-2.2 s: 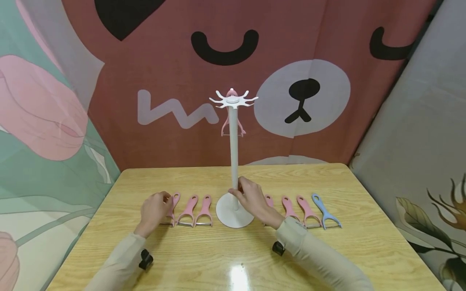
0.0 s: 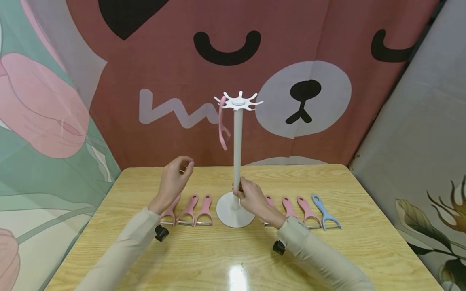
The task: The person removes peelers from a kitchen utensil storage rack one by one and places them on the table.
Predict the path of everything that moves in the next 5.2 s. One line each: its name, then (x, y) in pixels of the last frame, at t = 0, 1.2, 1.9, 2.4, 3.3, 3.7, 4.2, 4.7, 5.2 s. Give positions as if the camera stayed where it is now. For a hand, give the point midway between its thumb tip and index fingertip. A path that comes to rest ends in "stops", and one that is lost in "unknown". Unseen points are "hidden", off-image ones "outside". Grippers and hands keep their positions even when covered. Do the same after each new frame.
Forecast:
pink peeler: (222, 124) (222, 124) (222, 124) (222, 124) (222, 122) (220, 120) (216, 118) (212, 120) (206, 128)
left hand: (195, 162) (204, 135) (214, 122) (218, 121) (221, 120) (219, 118) (215, 116) (211, 117) (206, 124)

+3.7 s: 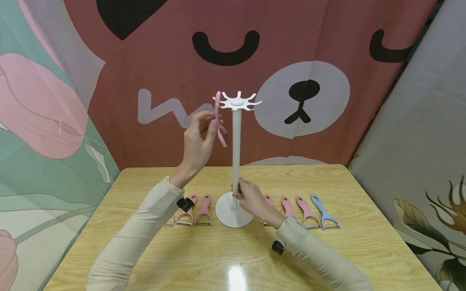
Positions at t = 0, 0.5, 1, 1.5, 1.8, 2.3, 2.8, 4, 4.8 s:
pink peeler: (218, 120) (214, 118) (210, 120) (204, 128) (200, 133) (195, 140) (185, 146) (169, 170) hidden
left hand: (218, 118) (213, 116) (210, 117) (204, 125) (199, 130) (194, 137) (185, 144) (170, 168) unknown

